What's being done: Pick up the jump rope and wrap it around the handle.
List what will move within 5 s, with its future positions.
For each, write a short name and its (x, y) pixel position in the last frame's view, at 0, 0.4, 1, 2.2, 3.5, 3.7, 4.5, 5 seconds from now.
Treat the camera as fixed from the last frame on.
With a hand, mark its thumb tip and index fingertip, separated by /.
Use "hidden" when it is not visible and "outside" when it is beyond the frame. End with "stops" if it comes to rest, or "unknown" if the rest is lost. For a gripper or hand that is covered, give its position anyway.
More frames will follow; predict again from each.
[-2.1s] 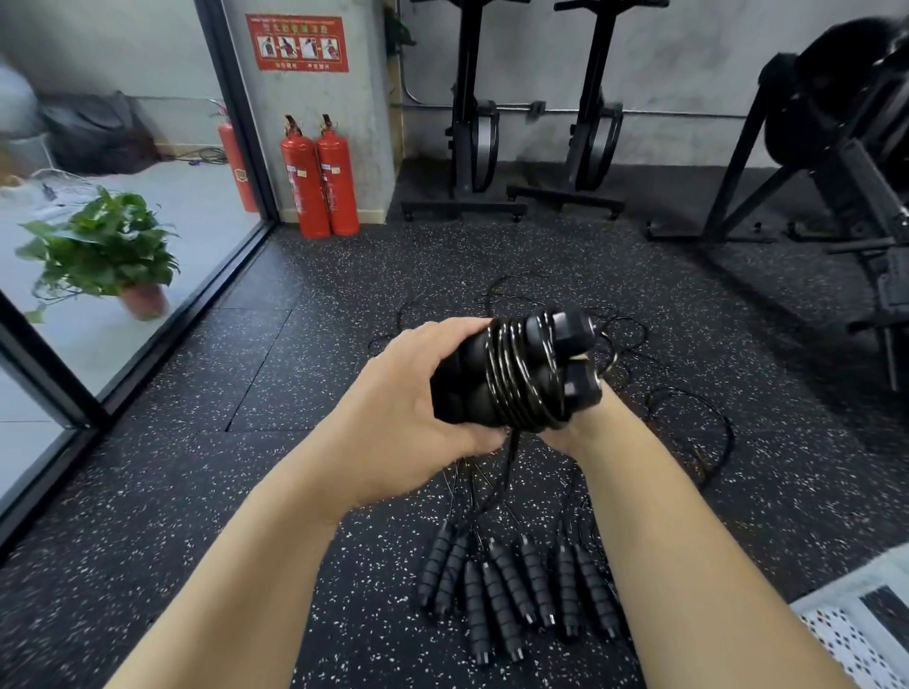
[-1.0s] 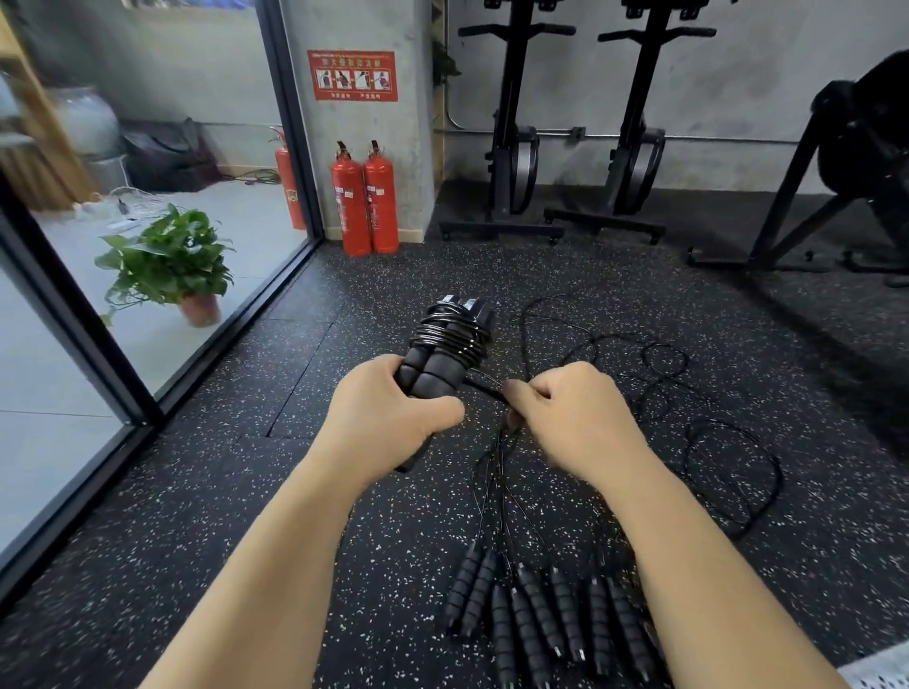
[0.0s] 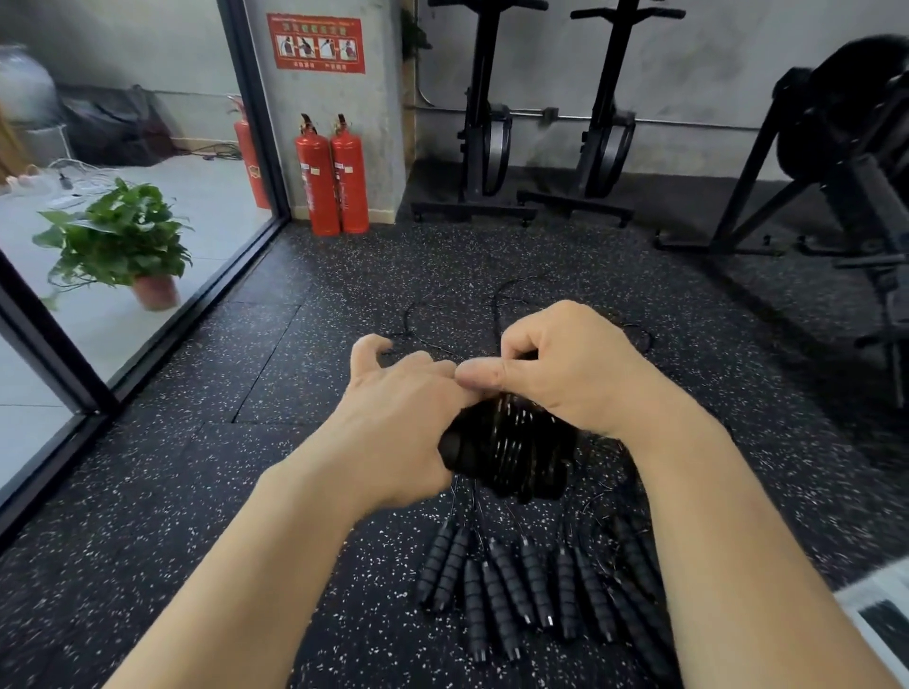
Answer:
black jump rope with foam handles: (500, 443) (536, 455) (508, 371) (442, 355) (499, 343) (448, 319) (415, 317) (515, 432)
left hand: (456, 430)/(473, 419) (475, 462)/(534, 416) (482, 423)/(484, 370) (432, 381)/(407, 362) (481, 402)/(476, 378) (447, 387)/(428, 376) (427, 364)/(398, 357) (478, 418)/(484, 400)
right hand: (448, 367)/(526, 387) (491, 351)/(514, 407) (508, 396)/(505, 393) (446, 350)/(491, 386) (512, 359)/(538, 421) (495, 397)/(528, 429) (499, 391)/(531, 440) (517, 384)/(537, 410)

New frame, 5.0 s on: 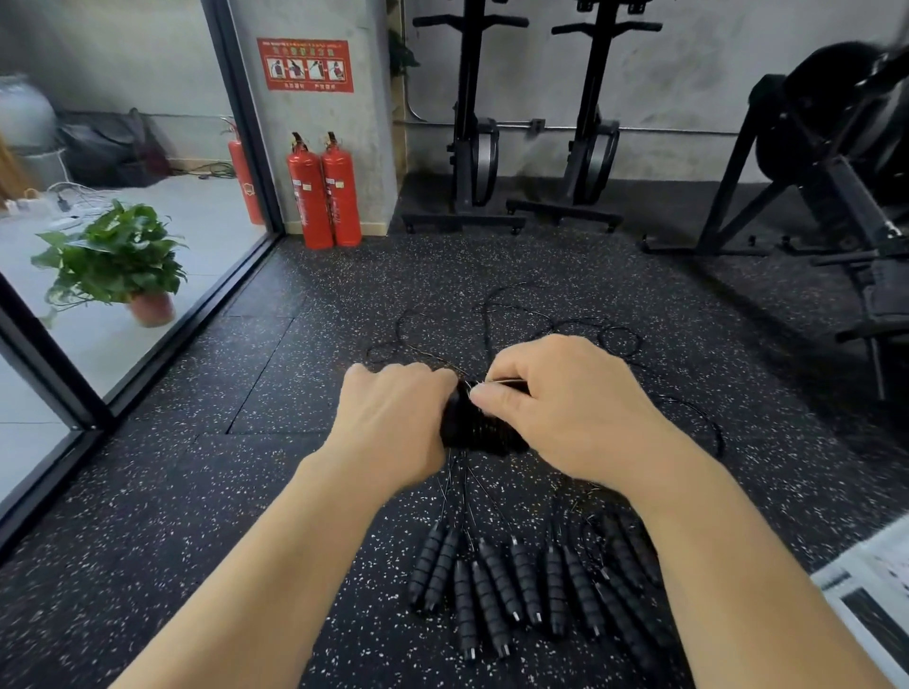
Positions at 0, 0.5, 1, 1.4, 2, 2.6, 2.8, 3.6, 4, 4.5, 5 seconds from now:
black jump rope with foam handles: (476, 422) (545, 455) (494, 363) (430, 323) (434, 329) (447, 352) (441, 344) (421, 349) (419, 364) (422, 376) (430, 377)
left hand: (446, 412)/(451, 395) (493, 488)/(491, 464) (482, 437)/(510, 394) (438, 370)/(494, 341) (453, 364)/(479, 355) (453, 398)/(452, 399) (455, 377)/(460, 398) (430, 356)/(439, 397) (419, 374)/(430, 406) (429, 381)/(443, 406) (438, 382)/(444, 402)
right hand: (471, 375)/(491, 399) (511, 404)/(538, 425) (491, 384)/(509, 431) (520, 376)/(497, 352) (489, 342)/(489, 354) (450, 381)/(463, 397) (434, 376)/(451, 383) (422, 366)/(446, 384) (435, 369)/(421, 359) (443, 380)/(430, 378) (446, 369)/(446, 371)

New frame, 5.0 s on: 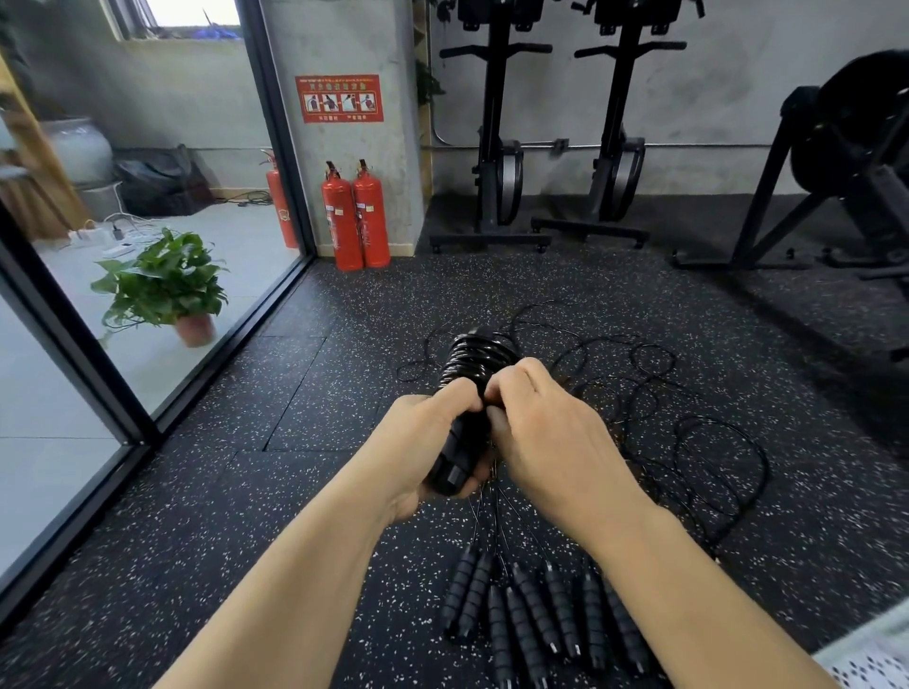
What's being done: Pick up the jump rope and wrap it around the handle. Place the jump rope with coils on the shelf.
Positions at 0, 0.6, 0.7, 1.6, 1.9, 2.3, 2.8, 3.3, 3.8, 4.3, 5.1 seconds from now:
black jump rope with foam handles: (473, 401) (469, 392) (466, 391) (685, 460) outside outside outside outside outside outside outside
left hand: (481, 406)/(488, 426) (488, 367)/(500, 407) (485, 362)/(495, 405) (670, 471)/(628, 390) (860, 496)/(811, 513) outside outside outside outside outside (532, 428)/(534, 405)
right hand: (490, 394)/(488, 396) (558, 343)/(551, 351) (577, 351)/(569, 347) (635, 427)/(632, 444) (873, 469)/(859, 487) outside outside outside outside outside (646, 489)/(644, 495)

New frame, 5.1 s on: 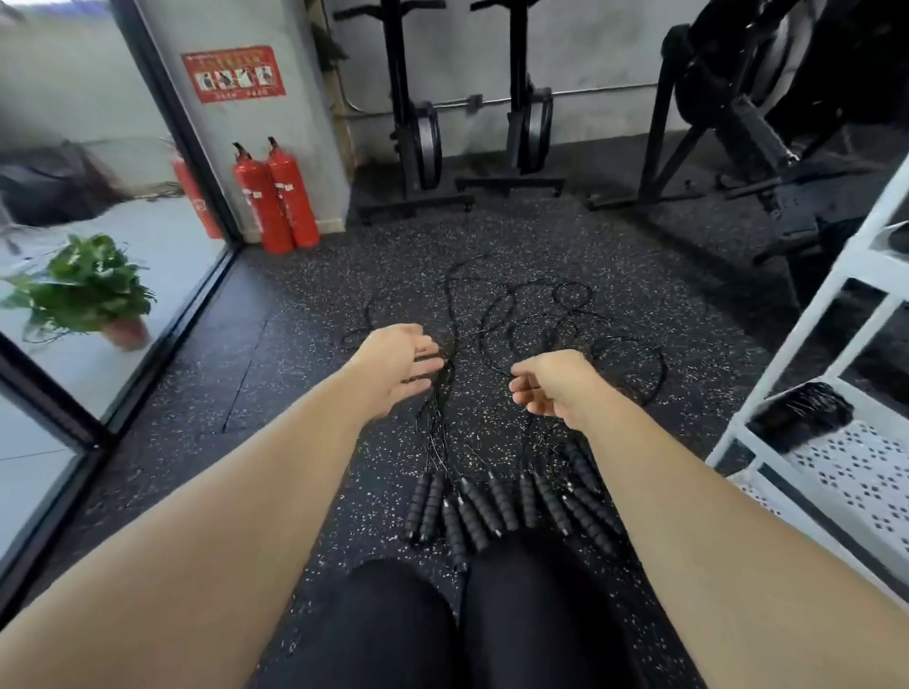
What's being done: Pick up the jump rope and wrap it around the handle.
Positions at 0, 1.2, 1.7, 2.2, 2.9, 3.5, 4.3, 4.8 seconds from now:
black jump rope with foam handles: hidden (429, 500) (399, 498) (341, 460) (280, 339) (265, 275) (303, 311) (216, 174)
left hand: (419, 341)/(424, 327) (440, 518)/(413, 466) (414, 515)/(392, 473) (354, 468)/(330, 452) (300, 354)/(281, 324) (289, 275)/(288, 262) (330, 297)/(326, 294) (223, 143)/(213, 133)
right hand: (515, 374)/(513, 379) (464, 438)/(459, 438) (462, 445)/(456, 446) (446, 423)/(440, 426) (397, 363)/(389, 370) (365, 303)/(364, 312) (336, 313)/(333, 308) (385, 296)/(373, 313)

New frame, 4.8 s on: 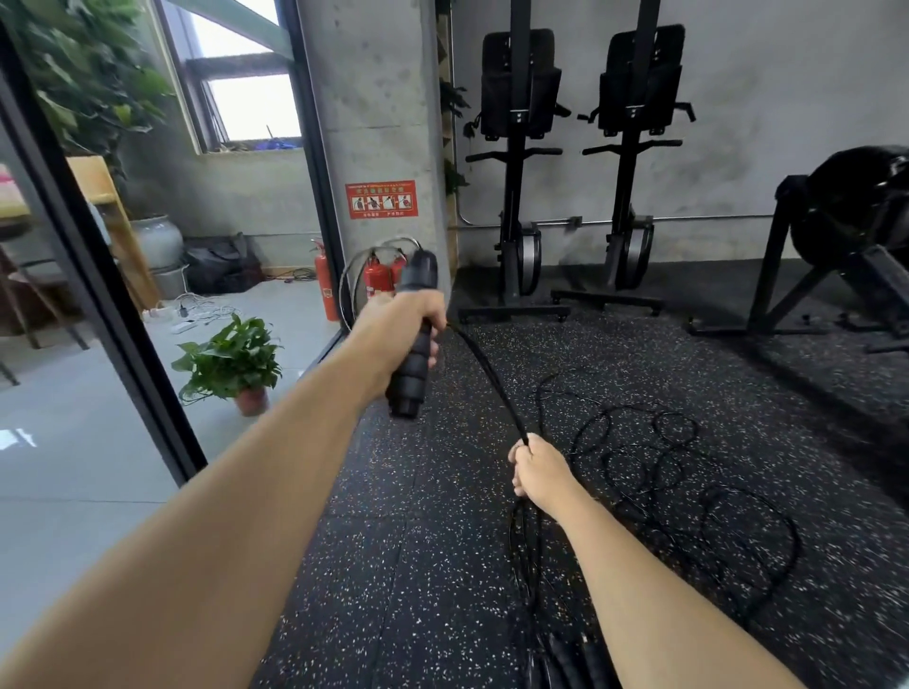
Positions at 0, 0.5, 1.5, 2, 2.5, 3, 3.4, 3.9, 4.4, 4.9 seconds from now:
black jump rope with foam handles: (413, 338) (329, 371) (341, 346) (423, 434) (340, 392) (402, 432) (371, 432) (435, 454) (383, 412) (405, 435)
left hand: (440, 333)/(433, 323) (366, 357)/(356, 351) (374, 329)/(361, 325) (470, 418)/(458, 420) (375, 377)/(360, 383) (436, 412)/(422, 406) (405, 402)/(390, 406) (475, 438)/(464, 437) (421, 397)/(411, 395) (443, 421)/(432, 420)
right hand: (523, 445)/(511, 461) (535, 430)/(534, 445) (514, 431)/(505, 450) (446, 413)/(451, 393) (529, 436)/(524, 445) (436, 441)/(441, 448) (488, 433)/(489, 453) (479, 442)/(476, 456) (550, 463)/(531, 487) (451, 429)/(441, 425)

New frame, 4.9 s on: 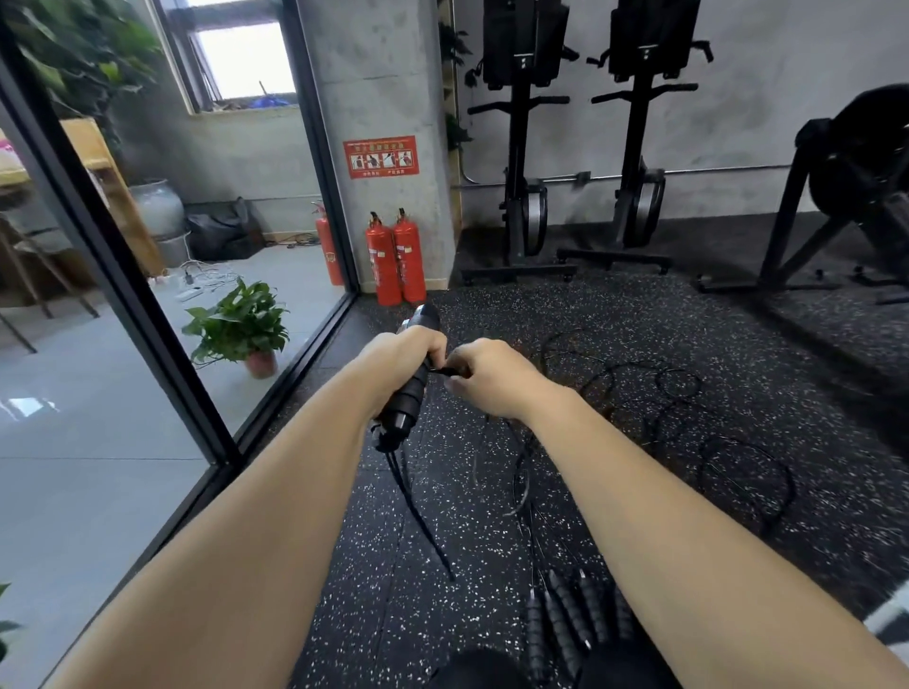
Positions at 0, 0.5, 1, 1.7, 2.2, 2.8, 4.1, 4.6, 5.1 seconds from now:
black jump rope with foam handles: (406, 381) (404, 380) (412, 398) (451, 424) (441, 410) (433, 418) (429, 429) (381, 391) (484, 417)
left hand: (441, 365)/(431, 366) (431, 382)/(419, 376) (438, 416)/(419, 388) (488, 435)/(468, 406) (475, 421)/(456, 379) (445, 427)/(456, 389) (470, 453)/(458, 425) (418, 404)/(389, 391) (465, 444)/(451, 408)
right hand: (450, 375)/(442, 372) (556, 356)/(557, 339) (480, 365)/(466, 378) (450, 418)/(472, 442) (496, 413)/(503, 449) (457, 325)/(507, 351) (460, 393)/(461, 417) (461, 392)/(487, 433) (436, 314)/(502, 354)

